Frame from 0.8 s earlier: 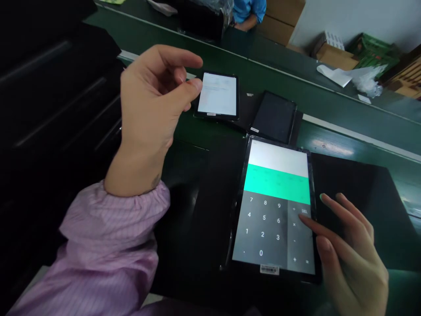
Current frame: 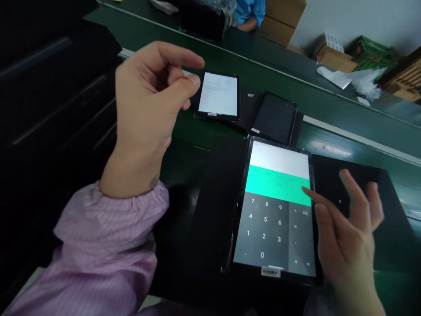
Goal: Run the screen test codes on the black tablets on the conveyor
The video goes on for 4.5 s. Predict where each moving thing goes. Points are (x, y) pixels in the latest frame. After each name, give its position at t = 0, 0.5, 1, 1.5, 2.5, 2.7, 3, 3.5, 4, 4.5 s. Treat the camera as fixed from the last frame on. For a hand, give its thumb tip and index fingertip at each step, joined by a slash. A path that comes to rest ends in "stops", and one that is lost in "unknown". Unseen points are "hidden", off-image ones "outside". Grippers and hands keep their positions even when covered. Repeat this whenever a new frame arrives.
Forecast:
left hand: (194, 88)/(202, 63) (195, 87)/(202, 66) (199, 83)/(204, 68) (186, 82)/(198, 62) (182, 92)/(195, 56) (178, 93)/(193, 49) (184, 94)/(193, 50) (186, 82)/(190, 45) (185, 75)/(192, 51) (191, 83)/(198, 65)
right hand: (314, 208)/(298, 193) (319, 208)/(303, 194) (273, 219)/(259, 205) (320, 208)/(305, 196) (332, 195)/(312, 183) (320, 182)/(304, 173) (306, 179)/(294, 165) (315, 178)/(303, 164) (303, 187)/(289, 176) (319, 191)/(304, 177)

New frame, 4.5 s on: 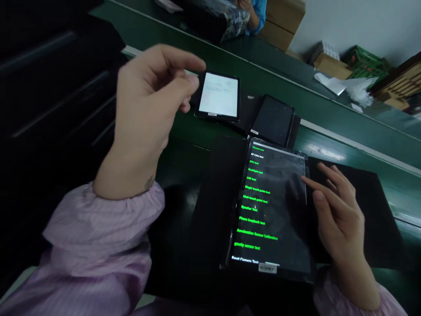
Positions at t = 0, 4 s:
left hand: (194, 84)/(203, 68) (196, 206)/(186, 212)

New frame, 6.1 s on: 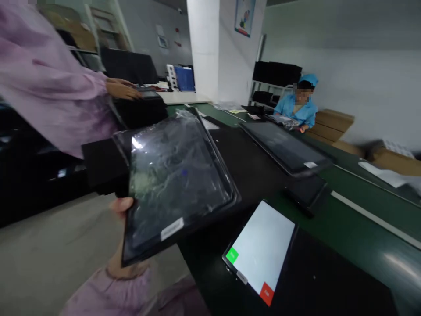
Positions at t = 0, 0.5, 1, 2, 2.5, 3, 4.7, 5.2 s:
black tablet with wrinkled protective film: hidden (240, 231) (258, 228) (262, 228) (238, 231) (262, 206) (282, 214) (282, 214)
black tablet with smooth screen: hidden outside outside (350, 315) (359, 309) (353, 280) (350, 272) (350, 272)
flat black tablet tray: hidden (304, 279) (299, 265) (295, 261) (288, 275) (297, 240) (310, 242) (310, 242)

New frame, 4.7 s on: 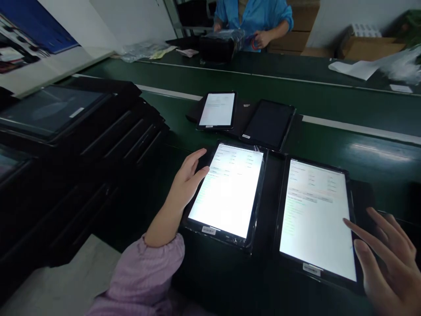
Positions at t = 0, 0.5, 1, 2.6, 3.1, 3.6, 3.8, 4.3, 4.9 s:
left hand: (207, 165)/(206, 149) (218, 226)/(209, 172) unknown
right hand: (353, 241)/(342, 226) (361, 273)/(339, 267) (336, 274)/(317, 265) unknown

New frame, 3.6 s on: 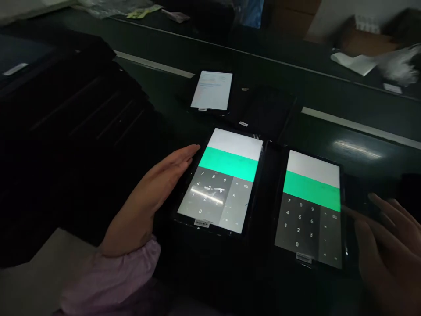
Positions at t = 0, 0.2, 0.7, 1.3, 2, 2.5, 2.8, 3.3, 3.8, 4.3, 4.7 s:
left hand: (190, 157)/(196, 145) (197, 149)/(200, 142) (197, 150)/(201, 144) (195, 153)/(198, 145) (195, 155)/(199, 146) (196, 154)/(201, 147) (198, 155)/(201, 146) (191, 156)/(195, 138) (179, 149)/(197, 140) (188, 161)/(197, 147) (203, 168)/(204, 144)
right hand: (356, 225)/(342, 212) (341, 207)/(329, 201) (338, 207)/(327, 200) (328, 216)/(316, 210) (346, 211)/(336, 208) (334, 207)/(322, 200) (337, 207)/(326, 200) (266, 205)/(258, 188) (242, 183)/(238, 171) (240, 183)/(235, 173) (220, 190)/(213, 177)

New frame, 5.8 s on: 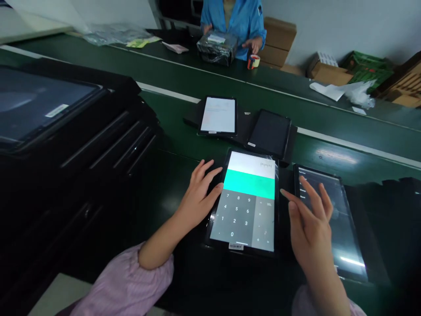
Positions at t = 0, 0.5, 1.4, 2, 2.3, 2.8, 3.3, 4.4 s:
left hand: (222, 182)/(221, 171) (230, 168)/(223, 159) (226, 179)/(227, 164) (224, 180)/(226, 165) (225, 187)/(228, 165) (231, 193)/(227, 166) (230, 187)/(225, 164) (223, 181)/(226, 166)
right hand: (290, 205)/(278, 193) (278, 220)/(267, 207) (276, 216)/(267, 206) (277, 217)/(267, 207) (258, 218)/(247, 205) (272, 204)/(262, 194) (277, 197)/(268, 191) (316, 218)/(301, 205)

